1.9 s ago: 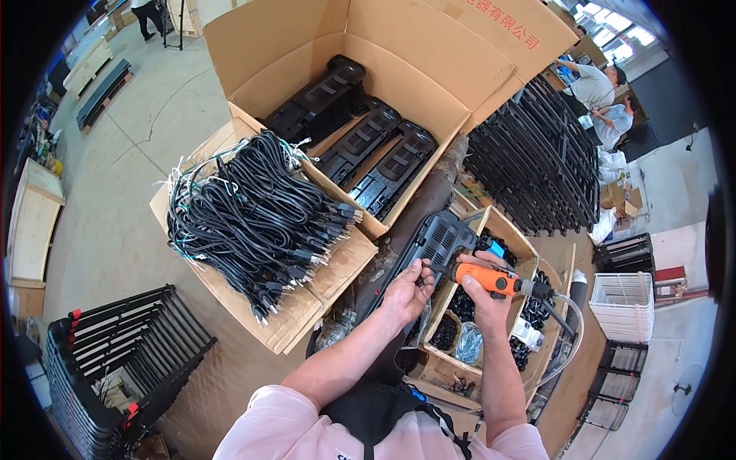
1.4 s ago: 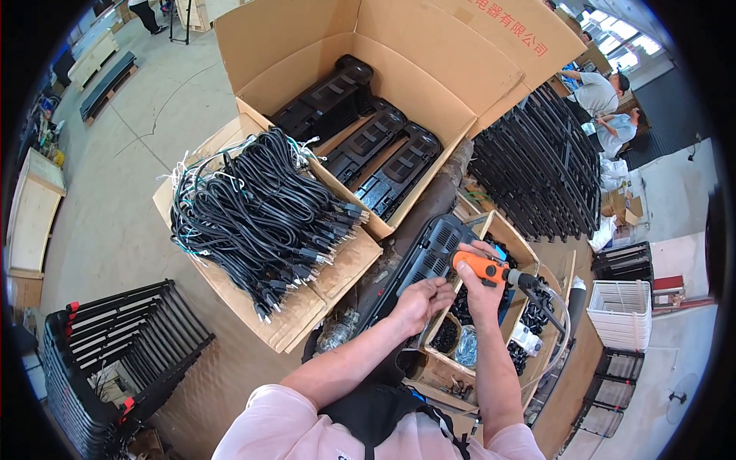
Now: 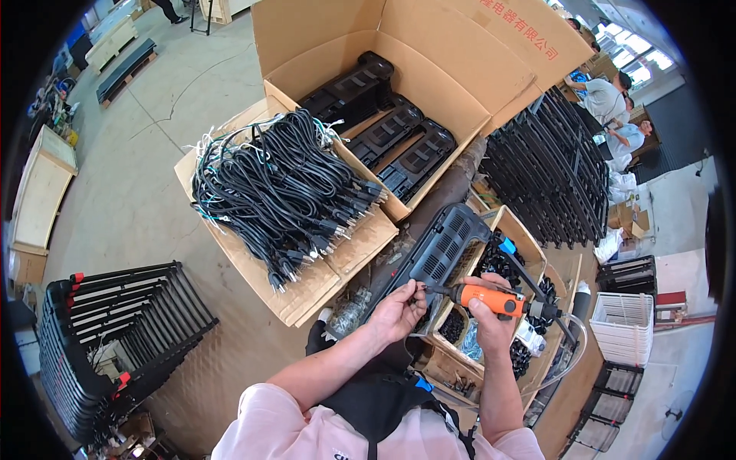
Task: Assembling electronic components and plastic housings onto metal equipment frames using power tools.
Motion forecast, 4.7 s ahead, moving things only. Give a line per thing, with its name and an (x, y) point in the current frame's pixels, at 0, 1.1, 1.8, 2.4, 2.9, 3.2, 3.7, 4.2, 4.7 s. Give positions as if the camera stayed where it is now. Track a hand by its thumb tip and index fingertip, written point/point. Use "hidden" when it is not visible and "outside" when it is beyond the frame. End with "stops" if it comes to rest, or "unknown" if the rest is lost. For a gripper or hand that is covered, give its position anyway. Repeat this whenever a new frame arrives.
orange pneumatic screwdriver: (492, 300) (458, 314) (437, 303) (452, 333) (438, 337) (432, 332) (413, 331) (498, 421) (442, 427)
left hand: (410, 281)/(421, 287) (401, 308)/(412, 308) (399, 326)/(407, 331) (385, 311)/(396, 316) (385, 314)/(398, 311) (384, 313)/(396, 308) (393, 321)/(402, 315) (442, 329)/(452, 319) (441, 364)/(444, 362)
right hand: (473, 302)/(485, 275) (434, 315)/(448, 290) (414, 308)/(422, 290) (432, 337)/(446, 310) (420, 340)/(434, 314) (412, 334)/(424, 309) (396, 331)/(401, 311) (489, 422)/(502, 408) (442, 423)/(439, 419)

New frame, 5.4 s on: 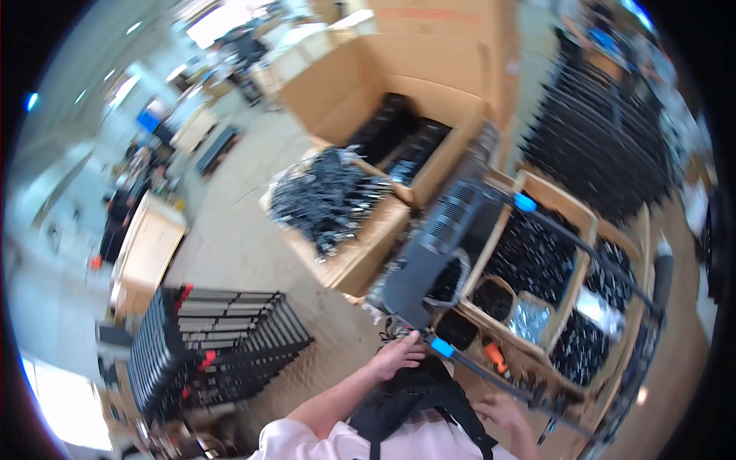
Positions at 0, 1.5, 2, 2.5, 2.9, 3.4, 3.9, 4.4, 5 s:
black metal frame with vented plastic console housing: (435, 247) (425, 216) (243, 295) (194, 249) (162, 223) (214, 179) (205, 148) (163, 167) (151, 183)
left hand: (413, 333)/(421, 344) (380, 322)/(401, 320) (258, 343)/(249, 328) (197, 305)/(189, 305) (151, 250)/(145, 259) (167, 200)/(168, 206) (162, 178)/(161, 184) (156, 168)/(155, 174) (148, 180)/(148, 186)

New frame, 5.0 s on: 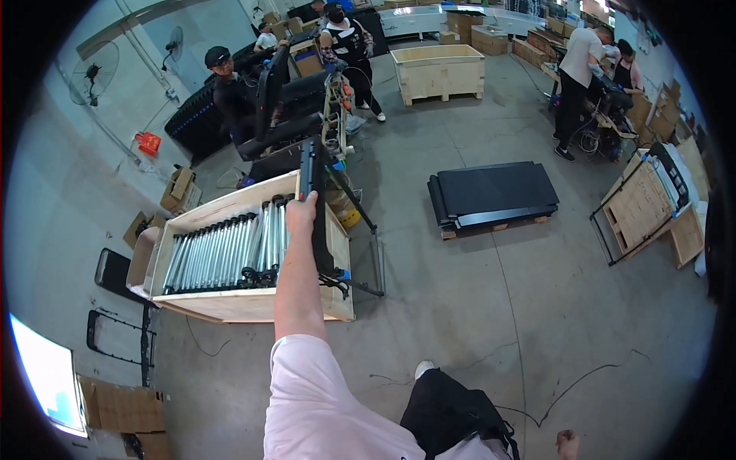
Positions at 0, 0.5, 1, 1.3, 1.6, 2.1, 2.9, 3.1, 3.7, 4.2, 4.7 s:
black metal frame with vented plastic console housing: (313, 190) (283, 190) hidden hidden hidden hidden hidden hidden hidden hidden hidden
left hand: (315, 195)/(304, 207) (268, 228)/(259, 211) (470, 362)/(469, 353) (542, 343)/(539, 334) (567, 403)/(562, 397) (612, 415)/(609, 409) (643, 415)/(639, 410) (654, 410)/(651, 405) unknown
right hand: (561, 438)/(561, 435) (531, 437)/(530, 436) (491, 449)/(490, 447) (539, 452)/(537, 451) outside outside unknown

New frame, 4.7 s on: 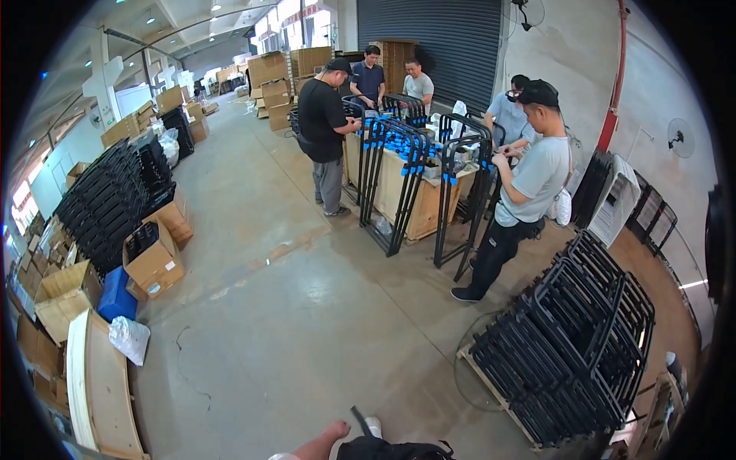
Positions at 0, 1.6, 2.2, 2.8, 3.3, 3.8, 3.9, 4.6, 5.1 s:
pair of black metal frames with red switches: (465, 149) (465, 149) (465, 149) (465, 149) (447, 178) (423, 166) (422, 165) (413, 172) (408, 178)
left hand: (351, 426)/(345, 423) (314, 236)/(315, 242) (335, 217)/(334, 224) (381, 165)/(382, 170) (415, 166)/(424, 172) (416, 162)/(417, 170) (415, 163)/(416, 169) (408, 146)/(406, 150) (387, 152)/(378, 160)
right hand: (466, 453)/(466, 455) (403, 182)/(404, 191) (395, 207)/(397, 213) (429, 220)/(427, 223) (456, 187)/(449, 188) (453, 179)/(448, 181) (473, 184)/(470, 186) (460, 174)/(463, 173) (448, 185)/(453, 179)

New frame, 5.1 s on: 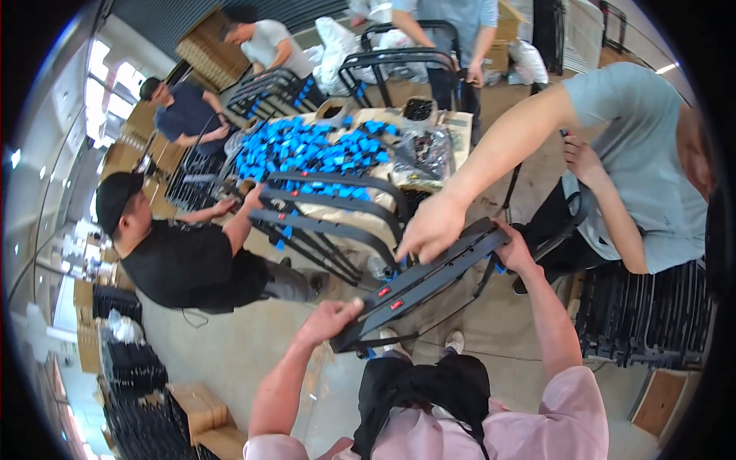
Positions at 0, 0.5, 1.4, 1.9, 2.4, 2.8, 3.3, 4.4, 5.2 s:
pair of black metal frames with red switches: (420, 284) (369, 298) (334, 242) (352, 241) (327, 235) (327, 236) (327, 219) (320, 253) (415, 267)
bunch of three black metal frames with red switches: (328, 205) (328, 205) (328, 205) (328, 205) (328, 205) (328, 205) (327, 188) (323, 225) (419, 230)
left hand: (358, 304)/(352, 318) (301, 276)/(289, 295) (257, 221)/(257, 220) (266, 222)/(284, 210) (262, 214)/(276, 200) (277, 217)/(288, 200) (272, 208)/(284, 194) (299, 225)/(290, 206) (351, 256)/(342, 231)
right hand: (491, 243)/(490, 221) (459, 300)/(460, 278) (409, 281)/(424, 268) (398, 277)/(414, 259) (404, 283)/(422, 257) (371, 255)/(366, 252) (390, 214)/(377, 204) (379, 243)/(361, 231) (504, 242)/(490, 241)

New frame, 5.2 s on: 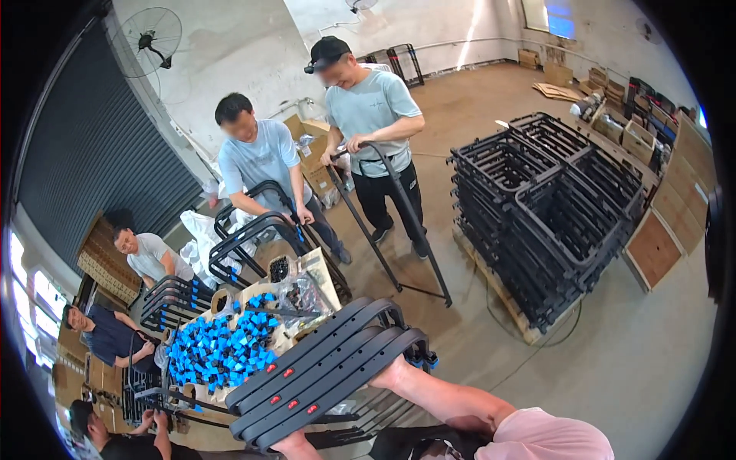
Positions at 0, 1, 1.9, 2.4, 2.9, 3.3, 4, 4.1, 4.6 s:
pair of black metal frames with red switches: (333, 385) (404, 213) (388, 122) (409, 103) (443, 86) (472, 73) (519, 67) (526, 68) (550, 75)
bunch of three black metal frames with red switches: (311, 359) (380, 195) (378, 113) (405, 94) (445, 78) (476, 66) (524, 62) (530, 62) (556, 71)
left hand: (283, 403)/(268, 389) (342, 239)/(344, 218) (356, 119)/(358, 108) (380, 97)/(388, 94) (421, 75)/(430, 75) (459, 62)/(467, 62) (516, 57)/(520, 57) (523, 58)/(527, 58) (553, 67)/(557, 69)
right hand: (371, 327)/(357, 334) (433, 172)/(425, 171) (425, 107)/(414, 108) (448, 98)/(440, 95) (478, 91)/(473, 87) (498, 81)/(496, 77) (531, 73)/(535, 73) (537, 75)/(539, 73) (555, 84)/(559, 82)

